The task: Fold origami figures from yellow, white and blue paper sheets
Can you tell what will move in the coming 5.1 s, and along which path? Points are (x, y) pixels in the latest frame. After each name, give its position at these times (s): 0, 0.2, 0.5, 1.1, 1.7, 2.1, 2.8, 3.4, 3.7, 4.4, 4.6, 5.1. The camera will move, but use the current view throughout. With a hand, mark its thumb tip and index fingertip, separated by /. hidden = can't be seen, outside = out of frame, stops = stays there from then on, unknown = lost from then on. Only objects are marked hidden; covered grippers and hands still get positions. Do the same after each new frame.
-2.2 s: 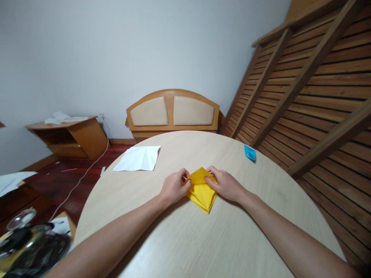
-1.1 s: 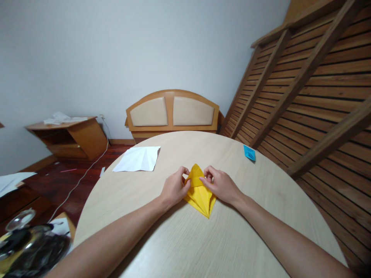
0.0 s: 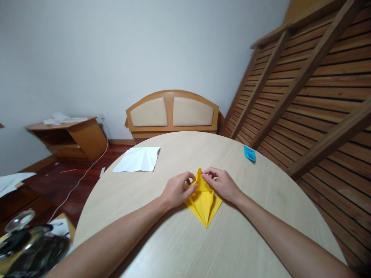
yellow origami paper: (203, 201) (205, 203) (210, 208) (213, 212) (215, 214) (207, 205) (199, 186) (197, 180) (197, 178) (200, 177) (201, 179) (204, 183)
left hand: (196, 185)/(195, 181) (194, 180)/(196, 183) (195, 184)/(196, 184) (193, 178)/(195, 180) (193, 178)/(193, 181) (185, 175)/(185, 175) (195, 189)/(197, 178) (195, 190)/(197, 177) (194, 190)/(196, 179) (191, 178)/(190, 180) (190, 175)/(188, 177) (182, 170)/(181, 174)
right hand: (202, 175)/(201, 177) (202, 176)/(200, 179) (201, 176)/(200, 180) (199, 180)/(198, 184) (199, 182)/(197, 184) (196, 200)/(196, 189) (200, 192)/(196, 189) (199, 192)/(191, 186) (199, 186)/(194, 186) (206, 172)/(204, 172) (206, 171)/(205, 166) (209, 170)/(207, 165)

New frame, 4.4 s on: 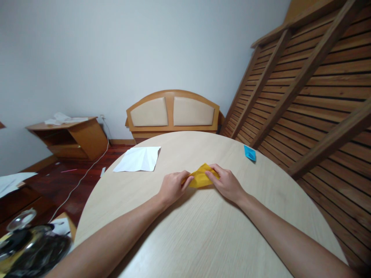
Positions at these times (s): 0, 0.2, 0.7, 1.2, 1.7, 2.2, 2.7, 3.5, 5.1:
yellow origami paper: (200, 177) (201, 178) (205, 183) (207, 187) (202, 188) (201, 186) (200, 185) (195, 176) (197, 178)
left hand: (192, 177)/(190, 179) (191, 175)/(188, 177) (182, 170)/(181, 174) (202, 196)/(207, 192) (196, 196)/(202, 188) (199, 198)/(200, 195) (197, 196)/(198, 194) (193, 182)/(188, 187) (194, 186)/(198, 186)
right hand: (206, 171)/(204, 172) (206, 170)/(205, 165) (209, 170)/(208, 164) (209, 173)/(207, 167) (204, 183)/(200, 173) (205, 182)/(202, 172) (205, 183)/(202, 172) (202, 183)/(201, 185) (211, 194)/(199, 192)

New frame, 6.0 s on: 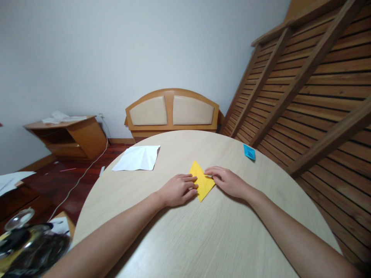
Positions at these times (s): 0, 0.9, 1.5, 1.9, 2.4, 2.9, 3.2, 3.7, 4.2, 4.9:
left hand: (197, 193)/(199, 191) (197, 200)/(198, 188) (195, 202)/(198, 190) (195, 200)/(203, 188) (194, 198)/(203, 189) (194, 198)/(202, 189) (195, 198)/(202, 189) (196, 196)/(203, 178) (196, 191)/(199, 173) (188, 189)/(198, 181)
right hand: (213, 177)/(203, 176) (210, 185)/(202, 180) (202, 182)/(199, 174) (201, 187)/(197, 174) (199, 203)/(195, 174) (202, 189)/(199, 171) (207, 177)/(203, 166) (202, 178)/(199, 179) (208, 180)/(201, 178) (212, 185)/(207, 185)

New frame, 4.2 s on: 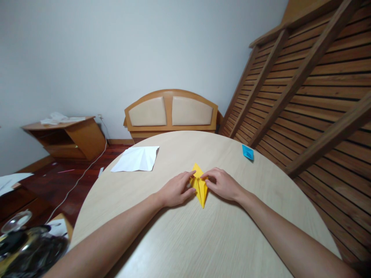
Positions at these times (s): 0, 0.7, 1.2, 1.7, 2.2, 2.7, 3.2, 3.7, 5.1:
yellow origami paper: (199, 185) (200, 186) (200, 187) (198, 188) (195, 190) (195, 190) (195, 191) (196, 193) (198, 194)
left hand: (194, 191)/(198, 173) (187, 190)/(197, 181) (188, 186)/(192, 184) (186, 181)/(186, 179) (186, 175)/(183, 178) (189, 177)/(188, 179) (189, 174)/(190, 171) (191, 176)/(193, 177) (189, 176)/(190, 178)
right hand: (206, 181)/(200, 179) (211, 185)/(206, 185) (213, 185)/(210, 184) (203, 177)/(207, 180) (201, 179)/(204, 182) (201, 178)/(204, 182) (200, 177)/(204, 182) (200, 178)/(204, 182) (202, 181)/(204, 181)

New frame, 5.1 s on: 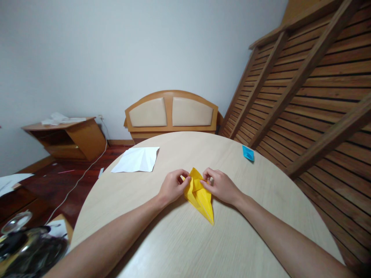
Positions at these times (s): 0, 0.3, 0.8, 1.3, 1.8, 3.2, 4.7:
yellow origami paper: (199, 195) (196, 197) (196, 202) (197, 208) (198, 214) (195, 181) (195, 180)
left hand: (189, 177)/(191, 179) (189, 176)/(190, 178) (192, 178)/(193, 179) (194, 181)/(195, 183) (195, 181)/(195, 184) (197, 193)/(200, 180) (190, 182)/(190, 183)
right hand: (202, 182)/(205, 182) (201, 179)/(200, 184) (199, 182)/(199, 184) (197, 179)/(197, 184) (196, 185)/(196, 188) (199, 186)/(195, 180) (202, 182)/(197, 182)

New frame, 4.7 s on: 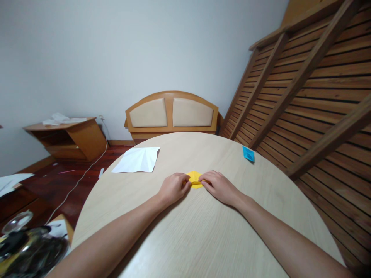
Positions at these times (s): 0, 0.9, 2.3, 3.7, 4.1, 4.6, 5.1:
yellow origami paper: (195, 180) (195, 181) (199, 186) stops
left hand: (190, 183)/(190, 183) (188, 188)/(196, 186) (191, 193)/(201, 192) (191, 188)/(197, 189) (191, 186)/(196, 187) (190, 185)/(196, 185) (193, 189)/(196, 184)
right hand: (202, 182)/(197, 182) (201, 186)/(194, 183) (203, 184)/(199, 184) (211, 187)/(208, 191) (210, 190)/(202, 186) (210, 187)/(200, 184) (208, 185)/(200, 184)

